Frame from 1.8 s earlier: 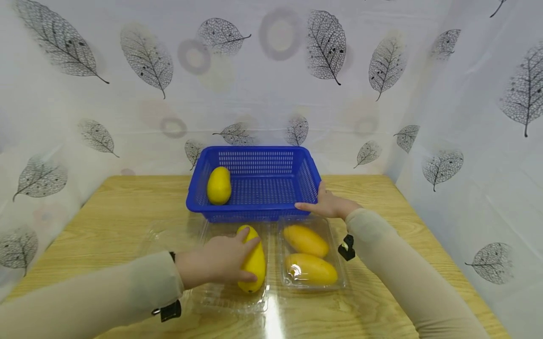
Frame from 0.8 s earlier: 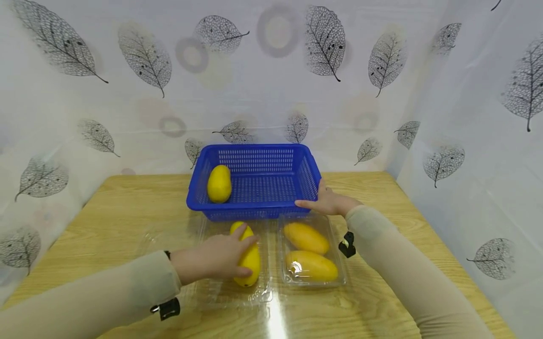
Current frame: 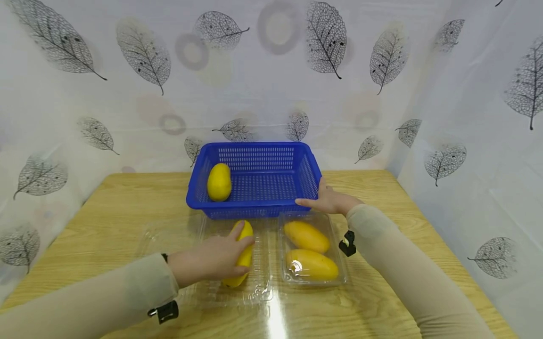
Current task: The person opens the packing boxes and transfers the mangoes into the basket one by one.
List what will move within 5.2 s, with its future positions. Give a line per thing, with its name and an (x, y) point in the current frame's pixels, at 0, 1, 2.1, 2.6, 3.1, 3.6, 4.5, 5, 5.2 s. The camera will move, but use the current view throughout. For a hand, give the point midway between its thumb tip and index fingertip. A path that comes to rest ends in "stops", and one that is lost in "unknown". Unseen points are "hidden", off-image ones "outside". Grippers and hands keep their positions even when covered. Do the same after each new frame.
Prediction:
yellow mango: (239, 253) (238, 252) (236, 250) (235, 250) (233, 250) (231, 250) (226, 249) stops
left hand: (252, 254) (249, 252) (245, 250) (243, 250) (241, 250) (238, 250) (232, 252) stops

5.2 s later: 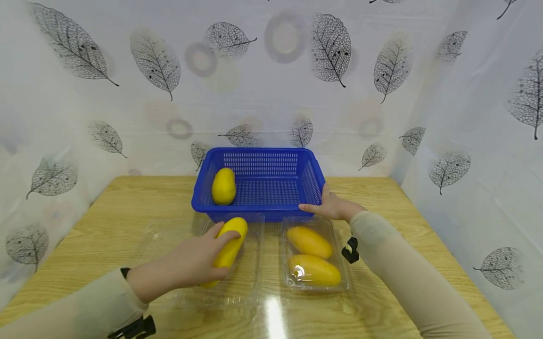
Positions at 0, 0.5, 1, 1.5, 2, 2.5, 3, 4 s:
yellow mango: (227, 251) (229, 252) (230, 252) (229, 225) (233, 199) (235, 183) (237, 174) (241, 171)
left hand: (232, 254) (235, 256) (236, 255) (236, 224) (240, 193) (245, 174) (248, 163) (252, 163)

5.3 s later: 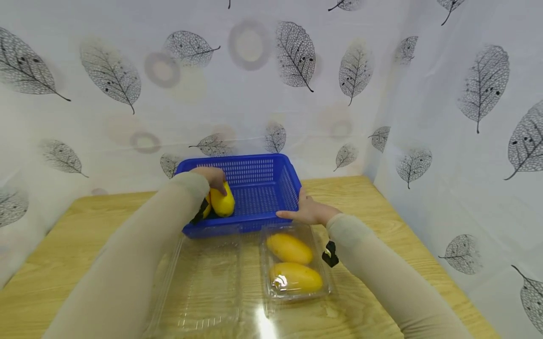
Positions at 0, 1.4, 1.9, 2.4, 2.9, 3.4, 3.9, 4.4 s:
left hand: (223, 189) (239, 195) (252, 247) (264, 272) (259, 287) (259, 295) (261, 300) (269, 296)

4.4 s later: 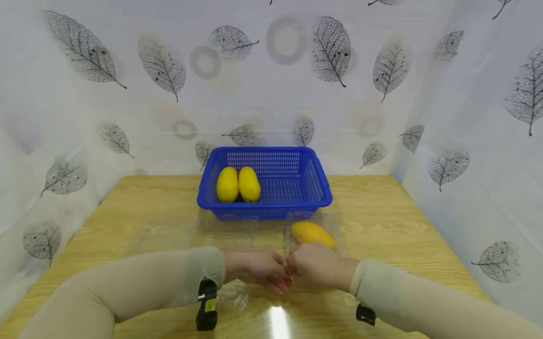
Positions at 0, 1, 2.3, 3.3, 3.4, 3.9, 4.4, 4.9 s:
left hand: (292, 278) (292, 279) (285, 222) (285, 220) (285, 220) (284, 222) (281, 220) (277, 224)
right hand: (296, 276) (297, 275) (287, 218) (288, 218) (287, 218) (287, 218) (295, 209) (307, 201)

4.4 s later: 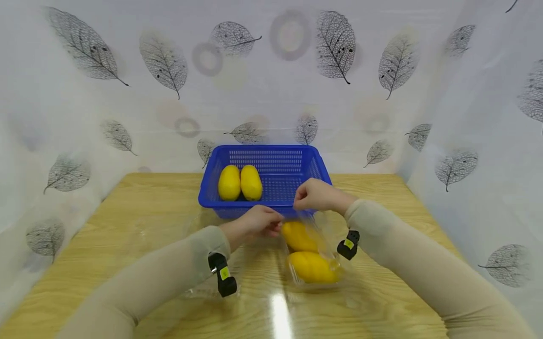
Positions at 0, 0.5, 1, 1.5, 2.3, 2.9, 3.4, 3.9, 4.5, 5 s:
clear plastic clamshell box: (312, 249) (315, 247) (321, 249) (327, 249) (328, 251) (326, 255) (325, 255) stops
left hand: (283, 220) (279, 224) (274, 223) (274, 225) (275, 224) (276, 222) (270, 217) (215, 177) (206, 188) (206, 196)
right hand: (297, 209) (309, 201) (333, 193) (352, 193) (366, 203) (366, 221) (361, 230) (349, 226) (323, 227) (312, 231)

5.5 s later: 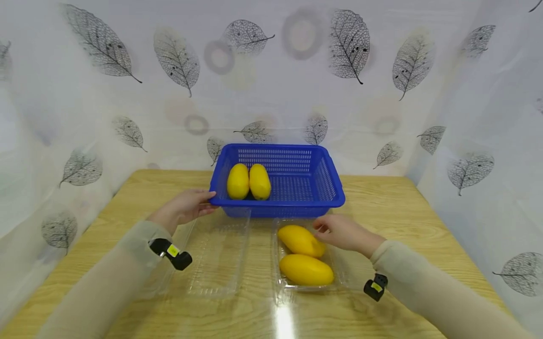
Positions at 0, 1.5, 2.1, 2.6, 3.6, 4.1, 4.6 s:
orange-yellow mango: (306, 269) (304, 270) (304, 269) (303, 263) (303, 224) (304, 207) (305, 192)
right hand: (313, 233) (297, 269) (298, 269) (299, 262) (301, 226) (303, 209) (303, 193)

